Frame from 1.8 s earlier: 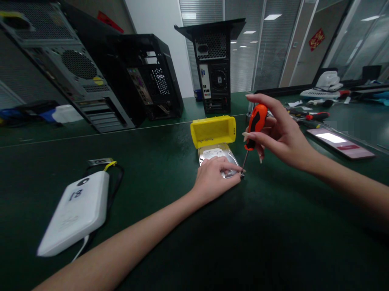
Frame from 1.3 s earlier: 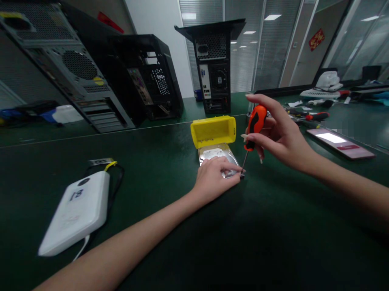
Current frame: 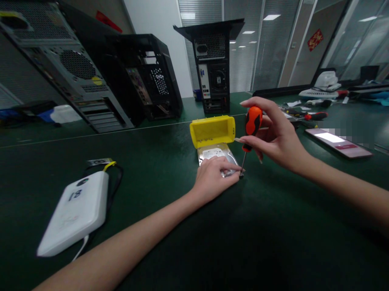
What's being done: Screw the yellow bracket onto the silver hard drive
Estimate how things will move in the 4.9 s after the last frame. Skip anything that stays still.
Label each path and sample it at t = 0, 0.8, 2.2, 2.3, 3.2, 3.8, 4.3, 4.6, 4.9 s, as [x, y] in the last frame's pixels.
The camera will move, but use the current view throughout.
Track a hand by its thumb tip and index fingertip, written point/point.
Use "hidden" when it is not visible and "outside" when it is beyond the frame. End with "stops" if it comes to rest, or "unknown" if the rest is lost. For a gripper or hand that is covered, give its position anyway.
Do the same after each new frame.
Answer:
orange and black screwdriver: [251, 133] [250, 133] [249, 134] [248, 134] [245, 139] [253, 131] [254, 130] stops
left hand: [239, 174]/[242, 171] [243, 176]/[242, 171] stops
right hand: [244, 144]/[242, 106] [243, 143]/[240, 103] [242, 144]/[239, 106] [242, 144]/[238, 107] [241, 147]/[235, 112] [247, 139]/[247, 102] [249, 137]/[251, 100] [249, 137]/[250, 99] [252, 133]/[254, 99]

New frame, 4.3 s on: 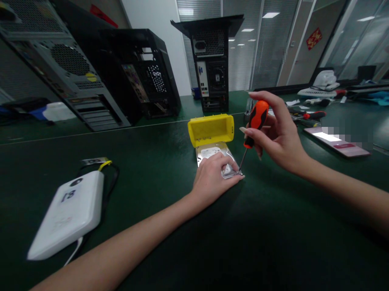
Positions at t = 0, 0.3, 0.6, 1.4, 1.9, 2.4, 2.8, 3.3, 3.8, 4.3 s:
right hand: [249, 136]/[251, 97] [249, 136]/[251, 97] [252, 132]/[254, 96] [251, 134]/[253, 98] [254, 131]/[258, 93] [250, 135]/[254, 97] [251, 135]/[253, 98] [250, 136]/[253, 99] [248, 138]/[249, 100] [249, 133]/[242, 105]

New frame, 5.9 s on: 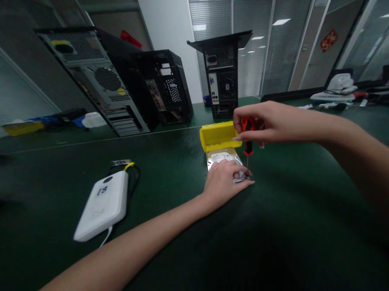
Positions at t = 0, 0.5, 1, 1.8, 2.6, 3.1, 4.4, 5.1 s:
orange and black screwdriver: [248, 141] [257, 137] [260, 139] [262, 145] [261, 143] [261, 143] [254, 143] [256, 144]
left hand: [253, 182]/[249, 176] [256, 182]/[253, 176] [258, 183]/[254, 177] stops
right hand: [241, 143]/[238, 135] [252, 127]/[247, 131] [254, 131]/[252, 132] [259, 146]/[250, 140] [254, 142]/[250, 139] [248, 131]/[251, 142] [244, 130]/[232, 135] [243, 138]/[240, 142]

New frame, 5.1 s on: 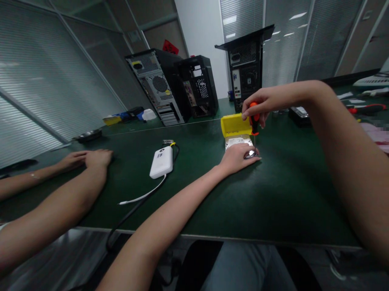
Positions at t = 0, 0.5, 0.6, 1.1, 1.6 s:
right hand: [243, 118]/[244, 123] [240, 117]/[244, 123] [238, 110]/[242, 122] [241, 114]/[245, 125] [242, 117]/[243, 124]

